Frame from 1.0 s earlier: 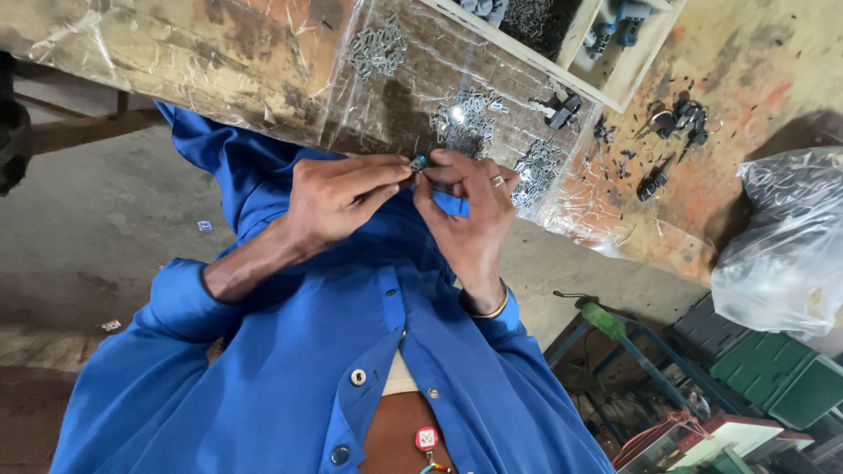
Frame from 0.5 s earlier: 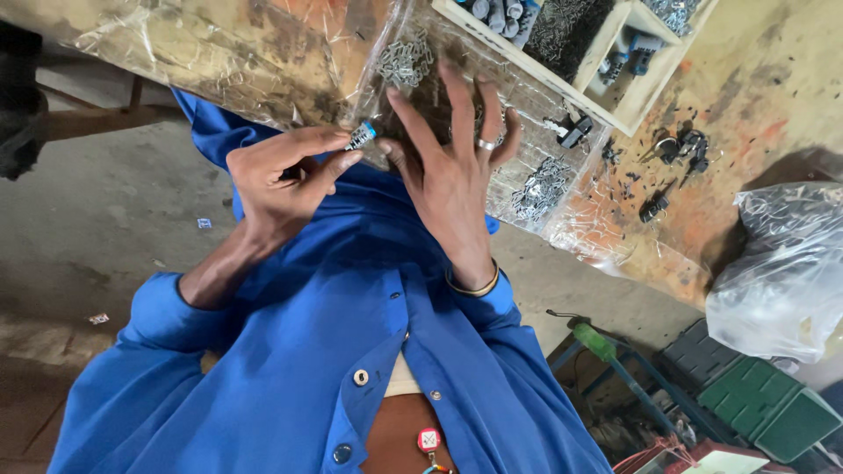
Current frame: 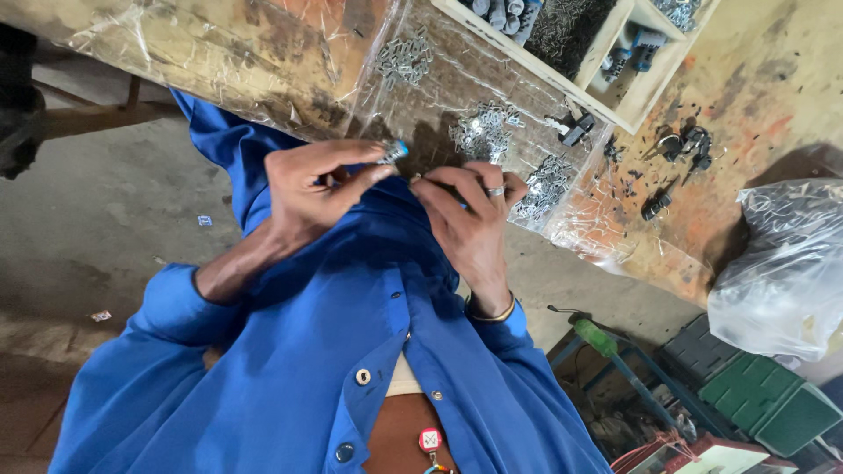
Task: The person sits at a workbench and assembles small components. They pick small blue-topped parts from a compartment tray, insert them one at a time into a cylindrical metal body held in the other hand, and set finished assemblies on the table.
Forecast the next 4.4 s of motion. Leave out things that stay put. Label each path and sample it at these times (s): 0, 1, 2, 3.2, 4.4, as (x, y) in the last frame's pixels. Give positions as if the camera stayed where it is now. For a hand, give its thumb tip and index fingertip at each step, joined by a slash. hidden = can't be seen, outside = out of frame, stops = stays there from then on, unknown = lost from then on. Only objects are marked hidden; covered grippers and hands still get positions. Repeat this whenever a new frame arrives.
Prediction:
blue-topped metal lock cylinder: (393, 153) (437, 176) (450, 191) stops
left hand: (383, 169)/(377, 150) (417, 193)/(422, 181) (434, 204)/(436, 187) stops
right hand: (415, 189)/(420, 183) (439, 195)/(451, 189) (479, 222)/(517, 199) (456, 212)/(463, 203) (459, 205)/(460, 192)

